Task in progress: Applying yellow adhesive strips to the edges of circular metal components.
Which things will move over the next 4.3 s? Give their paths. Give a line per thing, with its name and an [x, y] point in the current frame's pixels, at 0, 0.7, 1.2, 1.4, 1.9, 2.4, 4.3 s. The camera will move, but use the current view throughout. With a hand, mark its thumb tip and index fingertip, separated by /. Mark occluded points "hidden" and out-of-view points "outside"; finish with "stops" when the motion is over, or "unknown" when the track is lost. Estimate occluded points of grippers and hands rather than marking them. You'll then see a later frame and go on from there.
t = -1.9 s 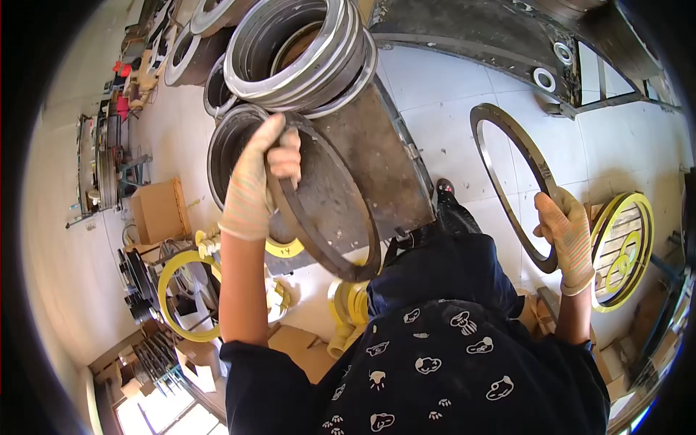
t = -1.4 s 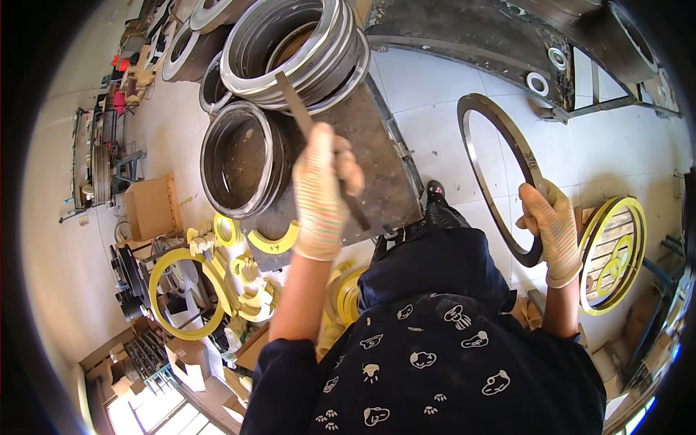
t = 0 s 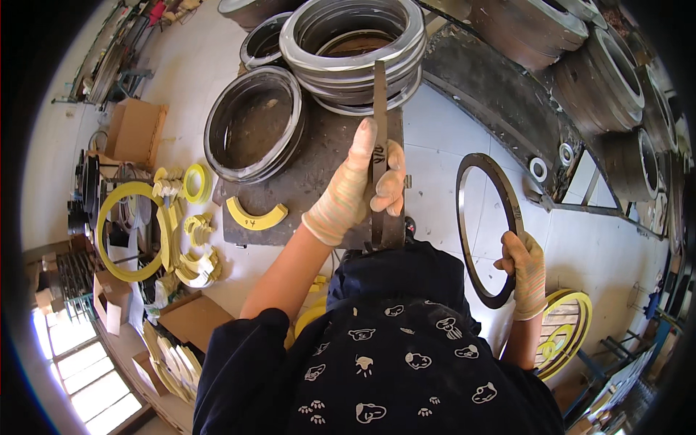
large metal ring: [378, 154] [354, 172] [330, 214] [337, 211] [335, 210] [336, 208] [289, 259]
large metal ring: [489, 231] [424, 246] [353, 211] [349, 215] [346, 205] [343, 203] [293, 258]
left hand: [357, 119]/[399, 168] [373, 191]/[377, 183] [356, 234]/[369, 194] [376, 237]/[369, 184] [378, 195]/[368, 167] [344, 238]/[331, 215] [230, 385]/[230, 387]
right hand: [509, 232]/[508, 248] [468, 261]/[470, 243] [407, 202]/[382, 194] [396, 179]/[374, 172] [338, 157]/[319, 136] [322, 128]/[327, 143] [288, 251]/[302, 260]

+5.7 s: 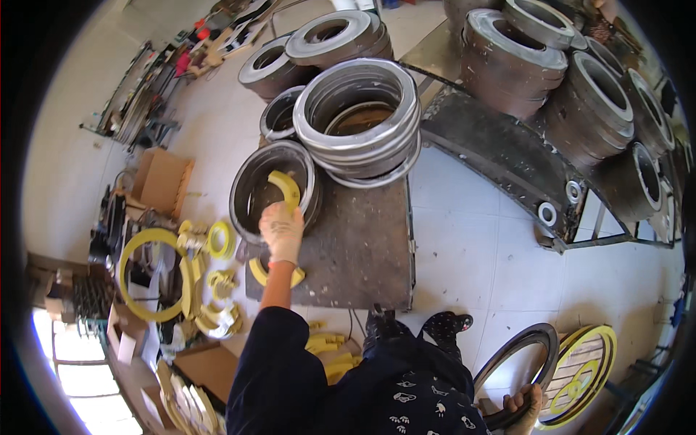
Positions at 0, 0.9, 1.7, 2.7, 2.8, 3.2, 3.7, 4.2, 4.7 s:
large metal ring: [514, 375] [588, 354] [617, 358] [639, 327] [643, 325] hidden hidden hidden hidden
large metal ring: [520, 377] [590, 355] [619, 359] [644, 328] [648, 325] hidden hidden hidden hidden
small stack of curved yellow strips: [286, 192] [295, 206] [295, 206] hidden hidden hidden hidden hidden hidden
left hand: [304, 213]/[292, 214] [428, 330]/[415, 340] [531, 326]/[520, 338] [663, 312]/[659, 313] [661, 311]/[655, 312] [650, 295]/[647, 286] unknown
right hand: [540, 385]/[528, 393] [598, 359]/[593, 365] [624, 361]/[619, 364] [645, 331]/[642, 335] [648, 327]/[645, 331] unknown

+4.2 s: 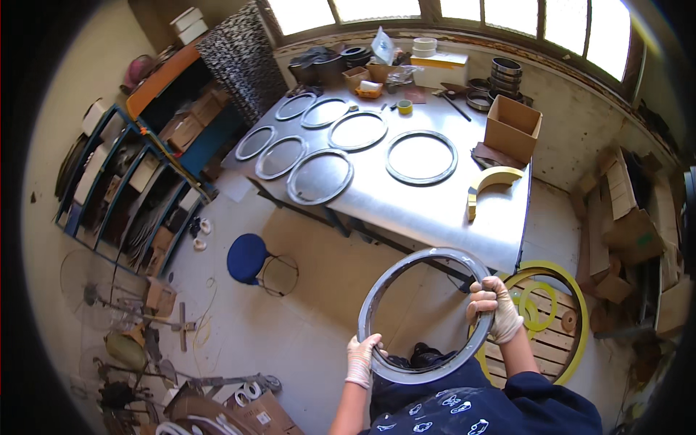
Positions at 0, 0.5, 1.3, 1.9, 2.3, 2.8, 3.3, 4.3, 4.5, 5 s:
large metal ring: [426, 315] [404, 254] [407, 190] [395, 188] [390, 172] [430, 205] [469, 234] [477, 222] stops
large metal ring: [426, 315] [399, 235] [407, 177] [404, 171] stops
thick bundle of curved yellow strips: [487, 185] [487, 185] [487, 185] [487, 185] [487, 185] [499, 216] [517, 195] [460, 192] [465, 192] [464, 202]
black binding tape: hidden [473, 195] [473, 195] [473, 195] [473, 195] [487, 244] [514, 210] [464, 201] [468, 201] [467, 211]
left hand: [379, 336]/[373, 337] [364, 241]/[360, 241] [375, 174]/[366, 174] [370, 156]/[364, 159] [366, 150]/[363, 158] [408, 173]/[402, 181] [444, 205]/[432, 202] [451, 194]/[464, 192] [462, 193]/[470, 189] [456, 208]/[455, 198]
right hand: [487, 280]/[490, 288] [452, 237]/[447, 241] [437, 192]/[450, 201] [428, 197]/[439, 211] [468, 198]/[489, 194] [483, 241]/[494, 245] [516, 202]/[518, 211] [457, 193]/[459, 207] [463, 196]/[463, 208] [466, 204]/[467, 219]

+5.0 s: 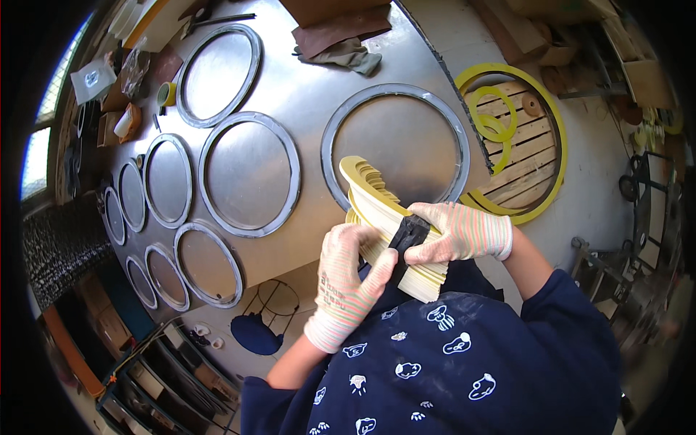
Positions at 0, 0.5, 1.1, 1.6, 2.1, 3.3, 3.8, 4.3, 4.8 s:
thick bundle of curved yellow strips: [388, 223] [385, 232] [381, 228] [379, 223] [346, 172] [216, 159] [264, 161] [261, 164] [263, 170]
black-handled knife: [160, 111] [160, 111] [160, 111] [160, 111] [160, 111] [197, 199] [324, 194] [317, 208] [312, 209]
black binding tape: [407, 237] [427, 267] [408, 249] [405, 245] [347, 188] [231, 190] [266, 196] [294, 202] [292, 207]
left hand: [392, 258]/[374, 237] [420, 272]/[410, 264] [403, 255]/[392, 249] [404, 263]/[387, 248] [235, 190]/[236, 183] [229, 231]/[239, 225] [289, 203]/[286, 201] [283, 207]/[280, 206] [287, 217]/[279, 209]
right hand: [408, 257]/[407, 224] [426, 251]/[420, 230] [427, 227]/[421, 204] [417, 260]/[411, 228] [367, 202]/[366, 167] [219, 216]/[241, 208] [318, 194]/[344, 188] [316, 198]/[332, 216] [302, 213]/[318, 223]

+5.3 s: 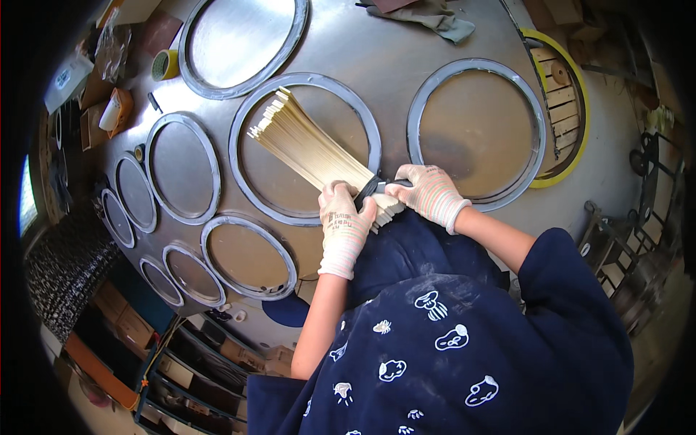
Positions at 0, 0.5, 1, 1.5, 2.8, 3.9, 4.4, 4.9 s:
thick bundle of curved yellow strips: [315, 154] [317, 169] [312, 167] [312, 170] [314, 166] [310, 158] [308, 159] [312, 155]
black-handled knife: [394, 185] [416, 165] [398, 173] [388, 166] [389, 143] [393, 156] [386, 153] [404, 147]
black binding tape: [368, 189] [376, 178] [378, 171] [376, 161] [374, 151] [382, 159] [375, 152] [385, 145]
left hand: [367, 200]/[351, 193] [378, 192]/[364, 182] [373, 181]/[369, 178] [372, 174]/[368, 171] [383, 171]/[378, 172] [377, 169]/[372, 167] [377, 177]/[373, 165] [383, 170]/[378, 157]
right hand: [390, 190]/[403, 178] [412, 165]/[423, 147] [396, 182]/[409, 165] [384, 174]/[403, 162] [378, 153]/[395, 139] [387, 164]/[402, 150] [382, 164]/[394, 154] [393, 152]/[409, 146]

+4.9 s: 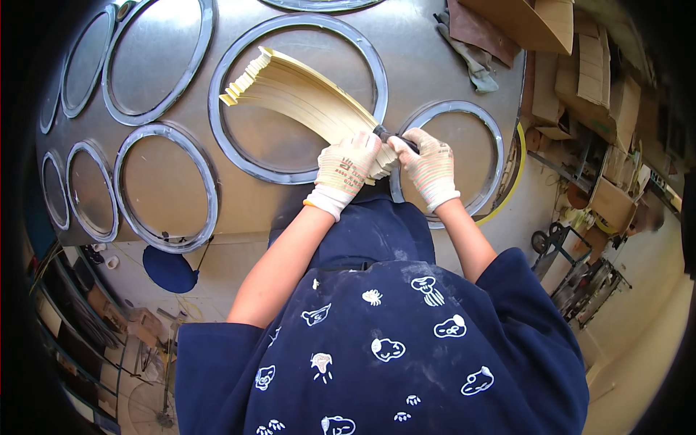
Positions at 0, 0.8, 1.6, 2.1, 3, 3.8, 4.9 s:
thick bundle of curved yellow strips: [308, 104] [305, 109] [306, 111] [306, 108] [320, 95] [315, 108] [315, 108]
black-handled knife: [402, 142] [400, 143] [414, 46] [417, 75] stops
single curved yellow strip: hidden hidden hidden hidden [282, 153] [361, 249] [440, 340]
black binding tape: [381, 133] [382, 137] [389, 141] [389, 142] [348, 196] [383, 340] [416, 357]
left hand: [366, 153]/[370, 139] [369, 146]/[365, 145] [377, 154]/[370, 153] [373, 145]/[366, 144] [335, 183]/[347, 190] [366, 321]/[350, 312] [394, 343]/[397, 323]
right hand: [393, 142]/[403, 144] [396, 146]/[409, 140] [397, 59]/[413, 60] [399, 99]/[420, 72] [406, 134]/[369, 149] [356, 223]/[336, 214] [431, 354]/[423, 334]

